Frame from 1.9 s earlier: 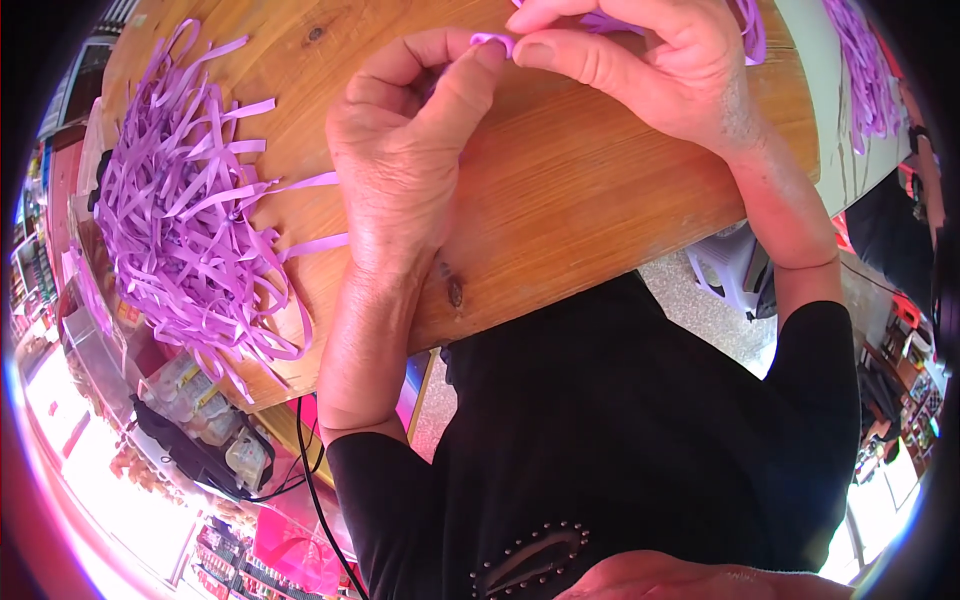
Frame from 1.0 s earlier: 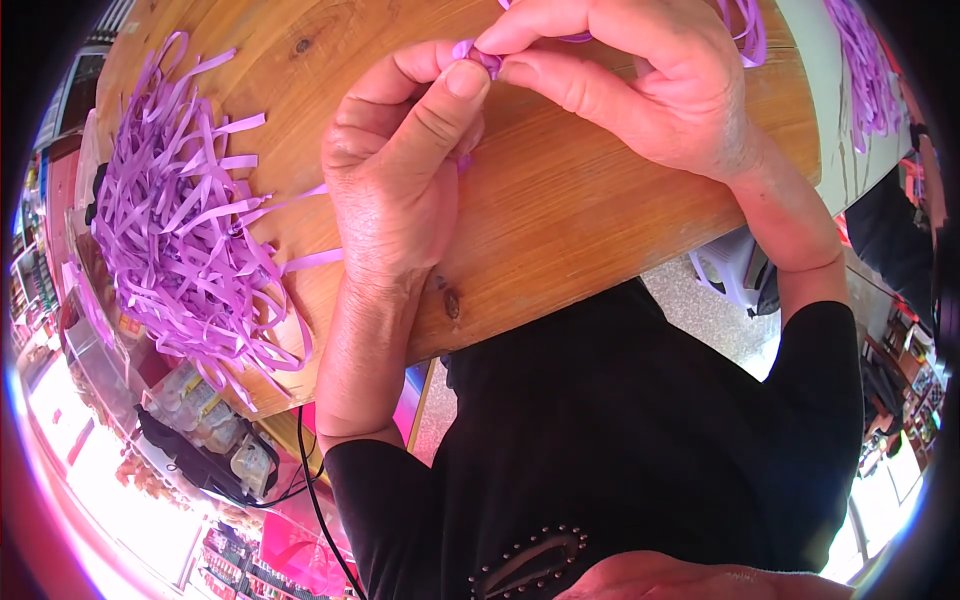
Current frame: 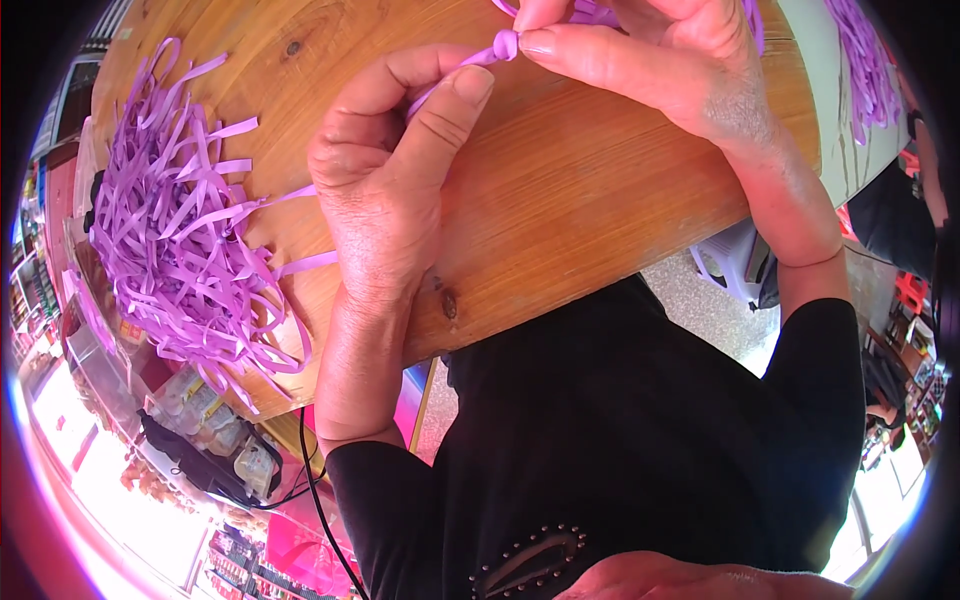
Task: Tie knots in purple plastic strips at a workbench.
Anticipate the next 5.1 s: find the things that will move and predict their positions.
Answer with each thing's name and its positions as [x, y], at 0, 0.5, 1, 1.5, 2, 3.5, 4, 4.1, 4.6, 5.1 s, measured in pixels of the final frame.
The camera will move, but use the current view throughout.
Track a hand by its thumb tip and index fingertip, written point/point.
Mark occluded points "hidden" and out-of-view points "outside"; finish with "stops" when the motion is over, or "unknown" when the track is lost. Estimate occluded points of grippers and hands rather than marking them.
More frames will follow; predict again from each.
purple plastic strip with clasp: [487, 55] [476, 54] [426, 96] [462, 60] [444, 56] [288, 264] [308, 276] [318, 267] [307, 264] [317, 174]
left hand: [469, 77]/[470, 51] [454, 77]/[456, 55] [472, 83]/[464, 68] [436, 77]/[425, 67] [418, 73]/[405, 63] [252, 313]/[252, 278] [274, 255]/[241, 226] [278, 250]/[227, 228] [368, 211]/[332, 202] [220, 286]/[205, 272]
right hand: [570, 62]/[578, 47] [567, 42]/[559, 32] [545, 82]/[512, 53] [563, 50]/[552, 30] [545, 60]/outside [395, 260]/[300, 187] [396, 249]/[311, 333] [399, 251]/[281, 223] [348, 246]/[307, 366] [578, 41]/[566, 17]

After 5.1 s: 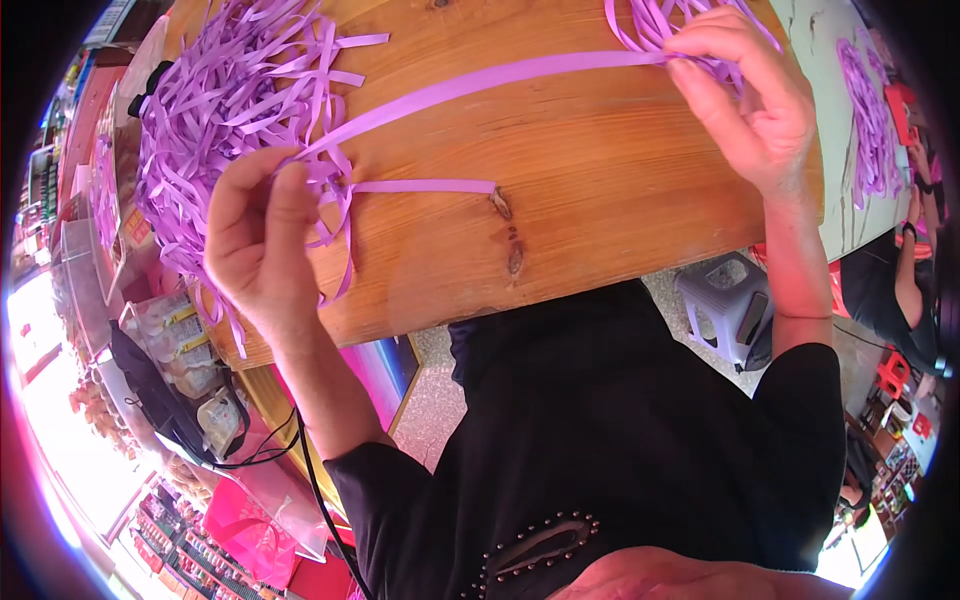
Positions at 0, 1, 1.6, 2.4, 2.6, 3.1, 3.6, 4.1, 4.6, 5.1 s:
purple plastic strip with clasp: [480, 79] [501, 88] [508, 169] [518, 157] [527, 152] [541, 147] stops
left hand: [296, 168]/[287, 149] [163, 284]/[168, 274] [226, 159]/[266, 138] [462, 122]/[461, 73] [485, 120]/[476, 82] [506, 109]/[503, 93] [511, 102]/[521, 77] [477, 104]/[475, 80] [488, 111]/[473, 76] [498, 107]/[491, 78]
right hand: [682, 63]/[684, 44] [789, 74]/[785, 53] [767, 44]/[765, 15] [542, 105]/[505, 47] [548, 123]/[525, 73] [582, 100]/[556, 64] [557, 104]/[530, 64] [559, 93]/[550, 55] [560, 89]/[542, 52] [559, 91]/[534, 64]

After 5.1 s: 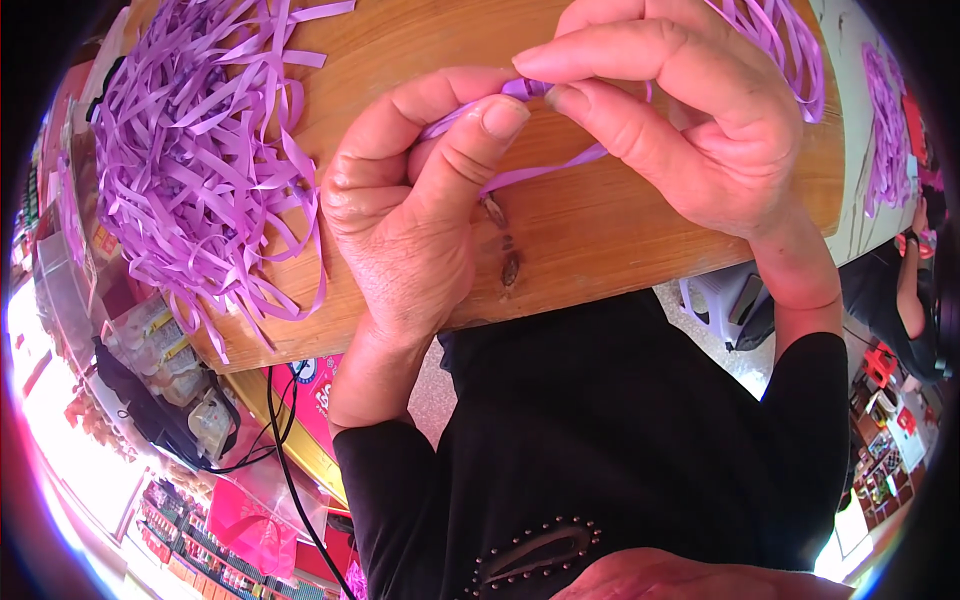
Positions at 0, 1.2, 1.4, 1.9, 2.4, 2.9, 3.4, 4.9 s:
purple plastic strip with clasp: [547, 168] [545, 171] [549, 168] [544, 166] [580, 159] [555, 140] [560, 168] [542, 171]
left hand: [498, 105]/[489, 63] [501, 104]/[498, 84] [506, 94]/[510, 75] [500, 108]/[512, 85] [541, 151]/[526, 131] [533, 172]/[525, 149] [479, 102]/[493, 81] [472, 71]/[503, 62]
right hand: [584, 88]/[554, 50] [573, 115]/[553, 57] [586, 119]/[556, 37] [565, 107]/[550, 53] [590, 148]/[601, 112] [573, 111]/[587, 156] [589, 90]/[564, 91] [583, 95]/[567, 47]

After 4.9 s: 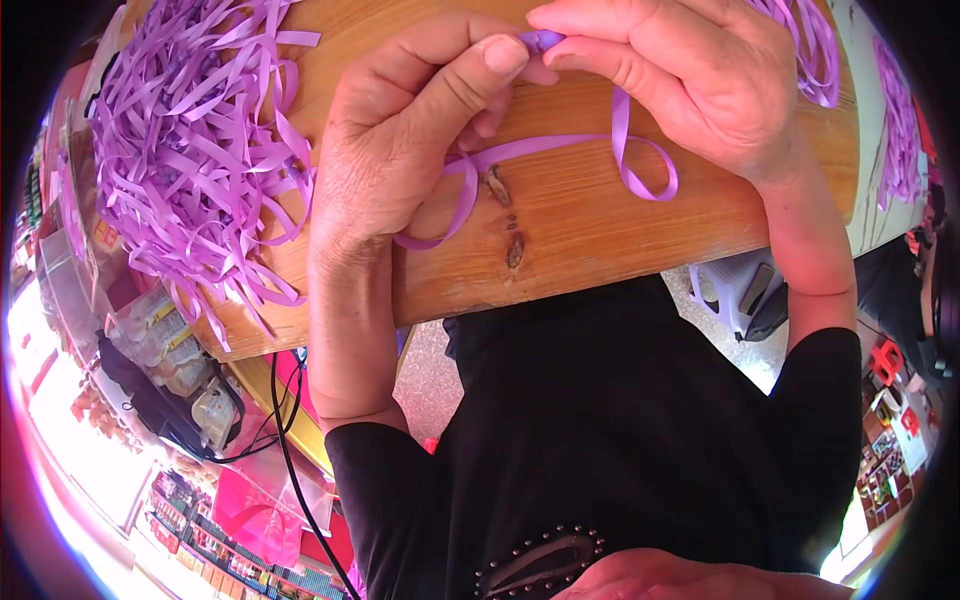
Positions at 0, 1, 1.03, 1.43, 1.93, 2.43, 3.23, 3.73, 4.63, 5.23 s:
purple plastic strip with clasp: [555, 141] [586, 124] [585, 124] [610, 140] [562, 103] [560, 108] [551, 122] [559, 115] [557, 130] [669, 193]
left hand: [479, 34]/[512, 28] [554, 90]/[555, 78] [553, 93]/[556, 80] [544, 87]/[546, 72] [528, 55]/[540, 54] [518, 61]/[516, 42] [519, 59]/[542, 48] [532, 55]/[537, 25] [560, 108]/[540, 87] [598, 185]/[560, 124]
right hand: [600, 61]/[582, 8] [598, 94]/[602, 76] [594, 94]/[599, 80] [566, 53]/[581, 101] [616, 42]/outside [609, 18]/outside [603, 69]/outside [606, 71]/[586, 4] [576, 118]/[582, 74] [586, 151]/[597, 177]

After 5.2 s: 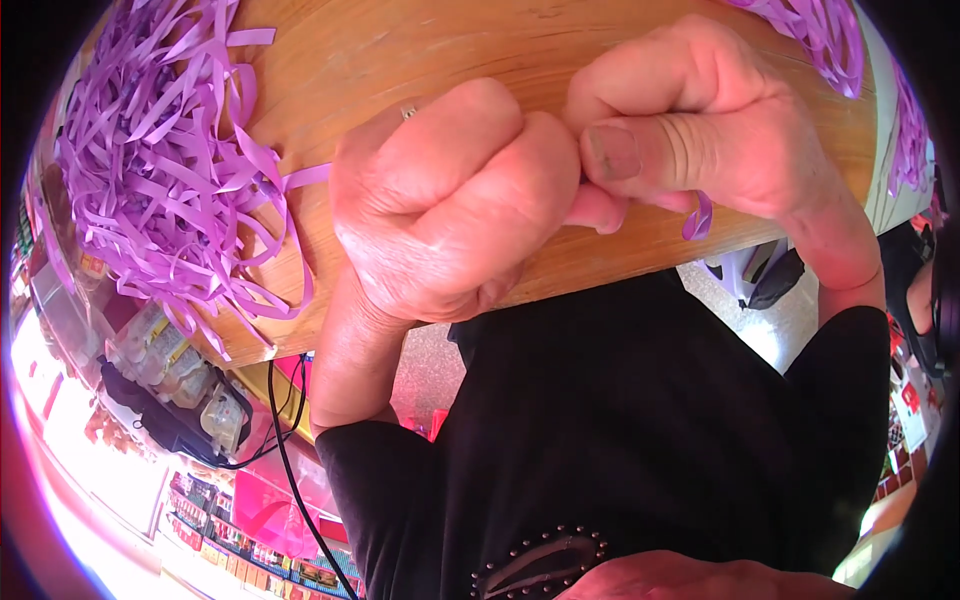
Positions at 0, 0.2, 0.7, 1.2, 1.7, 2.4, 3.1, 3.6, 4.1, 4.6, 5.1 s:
purple plastic strip with clasp: [698, 222] [703, 213] [571, 151] [641, 126] [535, 138] hidden hidden hidden hidden hidden hidden
purple plastic strip with clasp: hidden hidden hidden hidden hidden hidden hidden hidden hidden [558, 23] outside
left hand: [613, 203]/[569, 131] [587, 144]/[547, 110] [447, 0]/[530, 47] outside/[507, 43] [509, 31]/[564, 69] [461, 2]/outside [577, 36]/[575, 19] [511, 42]/[522, 32] [504, 78]/[499, 43] [456, 7]/outside [210, 38]/[179, 20]
right hand: [604, 175]/[611, 192] [581, 114]/[602, 189] [603, 55]/[585, 85] unknown

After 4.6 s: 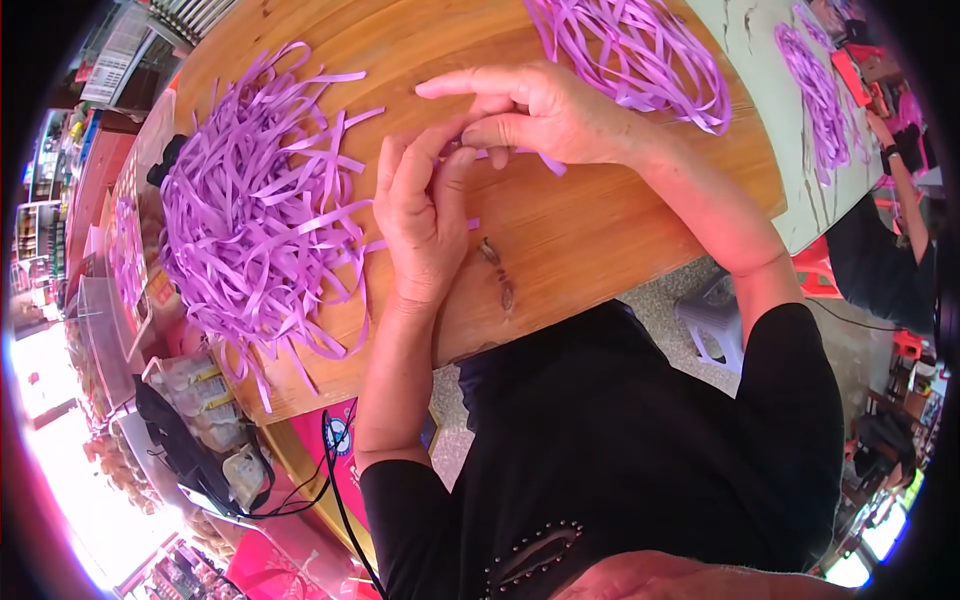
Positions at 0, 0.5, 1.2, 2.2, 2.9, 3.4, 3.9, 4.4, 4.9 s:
purple plastic strip with clasp: [502, 151] [436, 101] [378, 182] [373, 191] [356, 201] [349, 197] [355, 195] [350, 197] [352, 203]
left hand: [460, 150]/[457, 127] [335, 148]/[321, 129] [480, 133]/[489, 134] [501, 142]/[494, 142] [464, 128]/[464, 134] [457, 125]/[461, 126] [465, 127]/[463, 125] [452, 127]/[445, 115] [449, 130]/[448, 120]
right hand: [475, 131]/[428, 95] [559, 65]/[541, 63] [538, 112]/[515, 96] outside [433, 35]/[401, 27] [488, 111]/[453, 96] [522, 129]/[498, 119] [477, 125]/[454, 118] [477, 123]/[464, 111]

